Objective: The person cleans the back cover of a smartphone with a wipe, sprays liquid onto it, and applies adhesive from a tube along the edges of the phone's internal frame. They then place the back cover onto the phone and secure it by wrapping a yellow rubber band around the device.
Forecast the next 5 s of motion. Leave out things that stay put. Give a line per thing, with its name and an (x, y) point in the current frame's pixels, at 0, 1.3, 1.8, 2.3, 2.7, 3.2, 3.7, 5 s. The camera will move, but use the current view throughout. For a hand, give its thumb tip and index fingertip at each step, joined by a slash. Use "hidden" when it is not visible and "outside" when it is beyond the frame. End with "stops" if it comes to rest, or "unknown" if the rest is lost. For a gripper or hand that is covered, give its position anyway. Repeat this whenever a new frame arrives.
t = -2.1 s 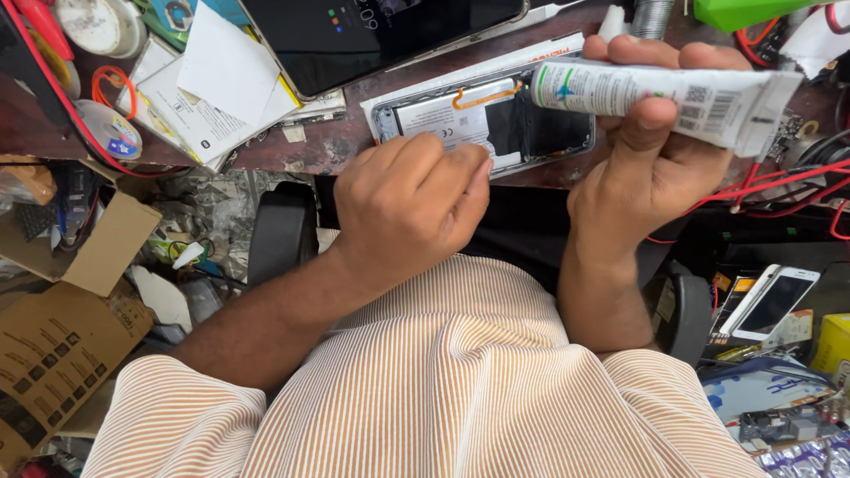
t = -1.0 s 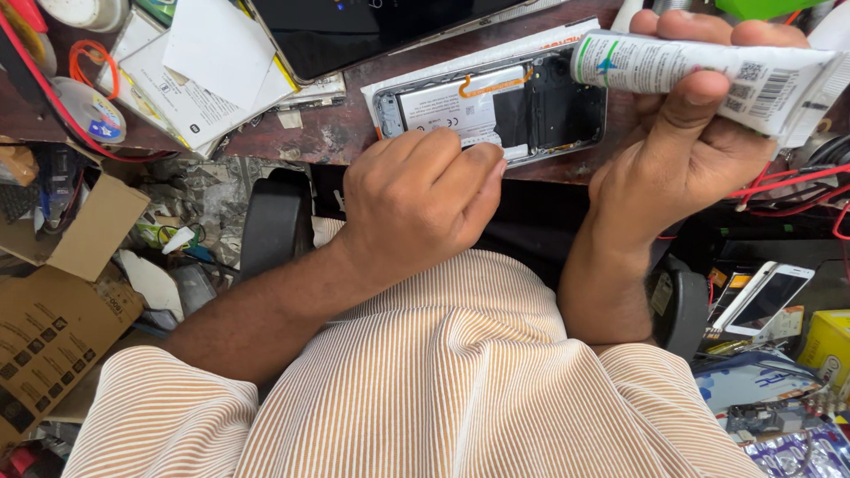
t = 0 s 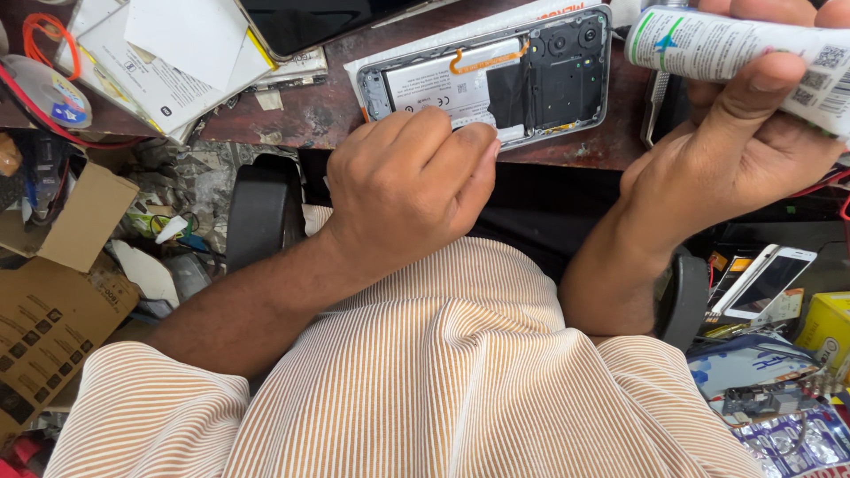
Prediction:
white adhesive tube: (750, 56) (728, 115) (705, 119) (673, 127) (634, 135) (604, 153) (555, 154) (505, 137)
left hand: (492, 143)/(476, 140) (481, 132)/(479, 128) (519, 269)/(496, 266) (498, 253)/(488, 252) (497, 255)/(484, 253) (497, 254)/(483, 258) (504, 250)/(493, 250) (516, 248)/(509, 247)
right hand: (774, 71)/(780, 16) (773, 113)/(751, 88) (746, 120)/(745, 88) (695, 130)/(720, 84) (634, 141)/(665, 86) (596, 160)/(631, 97) (545, 173)/(577, 107) (494, 159)/(530, 80)

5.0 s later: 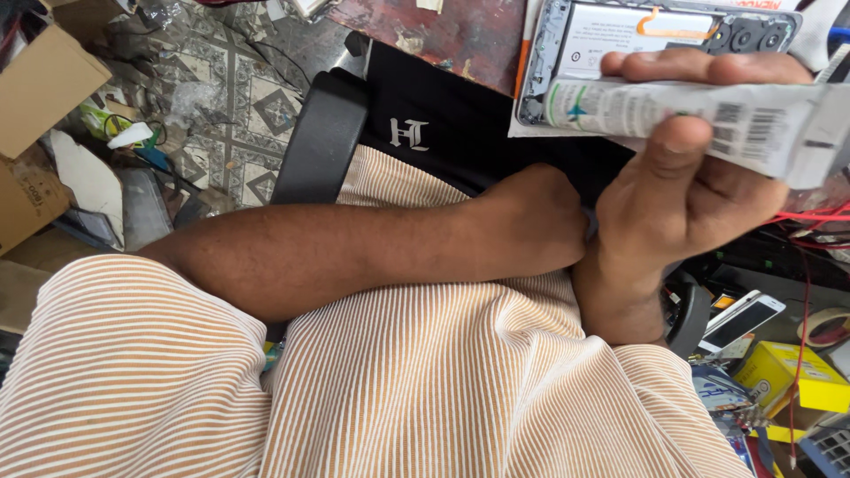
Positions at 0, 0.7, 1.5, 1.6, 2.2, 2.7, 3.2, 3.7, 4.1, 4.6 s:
white adhesive tube: (691, 117) (705, 68) (712, 21) (712, 22) (764, 33) (791, 43) (803, 56) (835, 72) outside (832, 183)
small white tube cap: hidden hidden hidden hidden hidden hidden hidden hidden (713, 182) (697, 234)
left hand: (560, 241)/(551, 239) (562, 248)/(547, 247) (550, 242)/(541, 244) (548, 241)/(538, 243) (551, 246)/(537, 246) (550, 248)/(537, 245) (552, 242)/(535, 243) (624, 274)/(630, 253) (727, 209)/(726, 155) (697, 268)/(693, 221)
right hand: (687, 136)/(733, 63) (728, 93)/(788, 4) (756, 56)/(790, 36) (749, 60)/(795, 36) (827, 61)/(808, 61) outside/(802, 88) outside/(807, 104) outside/(836, 124) outside outside

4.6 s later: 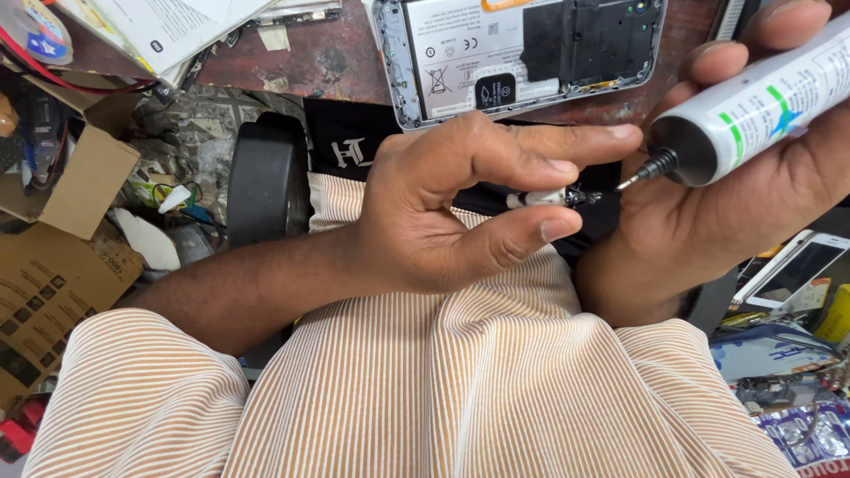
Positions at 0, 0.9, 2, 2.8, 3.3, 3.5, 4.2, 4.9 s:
white adhesive tube: (773, 104) (759, 107) (757, 112) (756, 122) (726, 114) (720, 105) (687, 79) outside
small white tube cap: (547, 198) (547, 187) (546, 186) (550, 173) (509, 148) (492, 138) (477, 123) hidden
left hand: (554, 233)/(542, 185) (558, 222)/(544, 183) (559, 215)/(541, 183) (561, 197)/(554, 164) (523, 164)/(530, 141) (522, 159)/(515, 130) (485, 129)/(465, 122) (532, 220)/(518, 134)
right hand: outside/(796, 62) outside/(768, 64) outside/(772, 64) outside/(790, 65) (846, 99)/(781, 61) outside/(788, 63) (727, 77)/(696, 30) outside

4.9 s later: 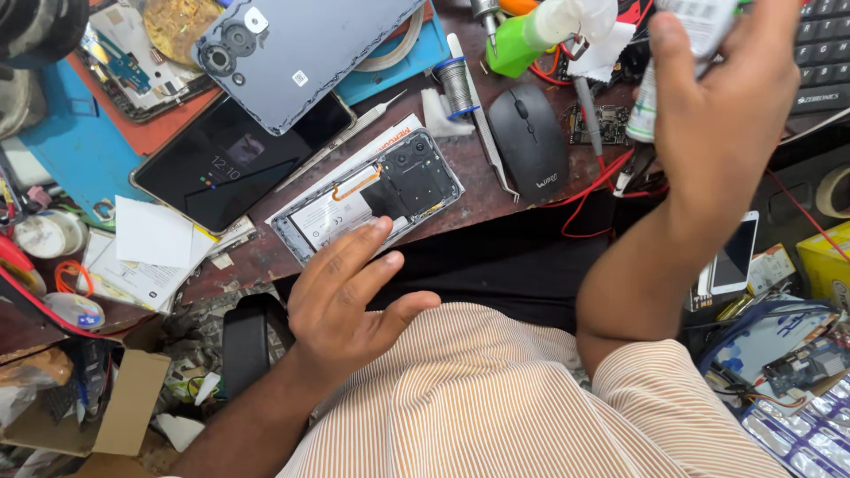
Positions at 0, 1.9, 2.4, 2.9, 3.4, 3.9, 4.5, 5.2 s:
white adhesive tube: (680, 46) hidden (607, 74) stops
pinkish phone back cover: (305, 46) hidden (533, 350) (415, 238) (374, 207) stops
left hand: (440, 306)/(392, 257) (445, 329)/(416, 321) (492, 365)/(413, 273) (410, 305)/(350, 248) (373, 260)/(321, 192) (375, 261)/(328, 196) (378, 259)/(333, 191) (384, 260)/(340, 179)

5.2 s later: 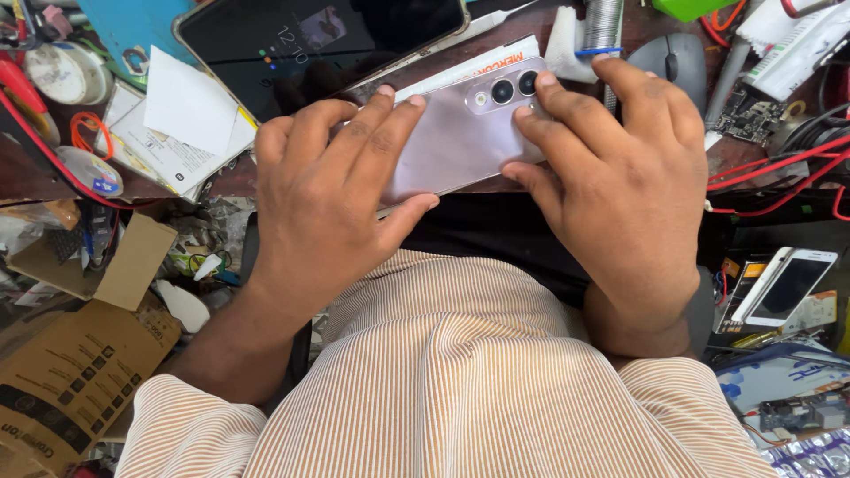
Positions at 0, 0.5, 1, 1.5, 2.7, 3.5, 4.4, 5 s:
pinkish phone back cover: (445, 137) (456, 136) (456, 135) (450, 134) (458, 131) (478, 172) (400, 128) (443, 211)
left hand: (436, 202)/(418, 98) (441, 197)/(442, 110) (341, 153)/(298, 117) (371, 150)/(332, 163) (484, 190)/(438, 67) (512, 243)/(457, 123) (457, 171)/(315, 46) (418, 229)/(338, 162)
right hand: (511, 166)/(533, 112) (511, 168)/(526, 83) (527, 177)/(525, 86) (518, 176)/(518, 81) (500, 164)/(539, 80) (551, 174)/(548, 138) (464, 231)/(464, 216) (509, 234)/(526, 192)

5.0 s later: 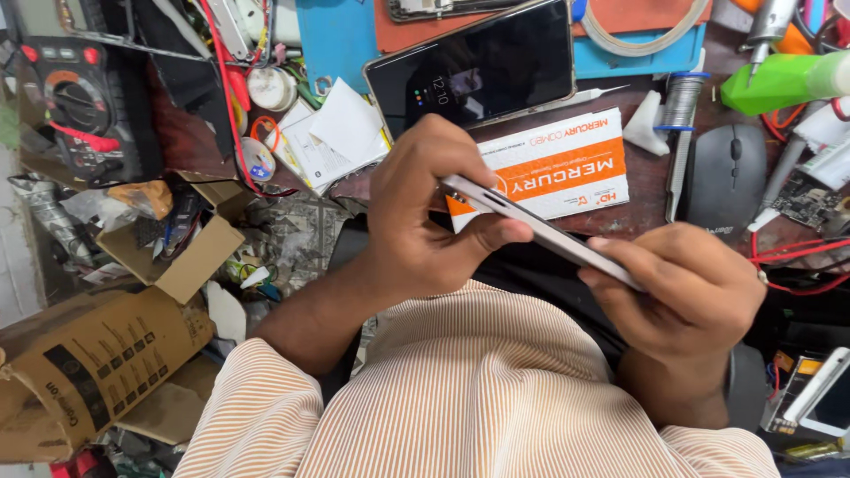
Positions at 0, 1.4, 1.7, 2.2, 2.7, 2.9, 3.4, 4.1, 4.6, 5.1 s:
smartphone body: (547, 239) (523, 162) (515, 149) (521, 154) (534, 136) (539, 147) (517, 273) (550, 174) (463, 193) (486, 252)
pinkish phone back cover: (542, 232) (515, 194) (506, 186) (515, 188) (530, 165) (528, 173) (512, 276) (535, 180) (457, 187) (462, 261)
left hand: (529, 237)/(481, 176) (476, 133)/(441, 116) (464, 120)/(433, 104) (479, 153)/(428, 123) (496, 131)/(437, 83) (488, 141)/(433, 83) (536, 272)/(470, 239) (544, 220)/(467, 113) (490, 220)/(449, 71) (462, 162)/(506, 120)
right hand: (588, 266)/(609, 233) (597, 270)/(631, 209) (575, 268)/(626, 200) (546, 248)/(647, 161) (577, 223)/(623, 139) (600, 229)/(595, 173) (500, 270)/(513, 254) (532, 244)/(549, 214) unknown

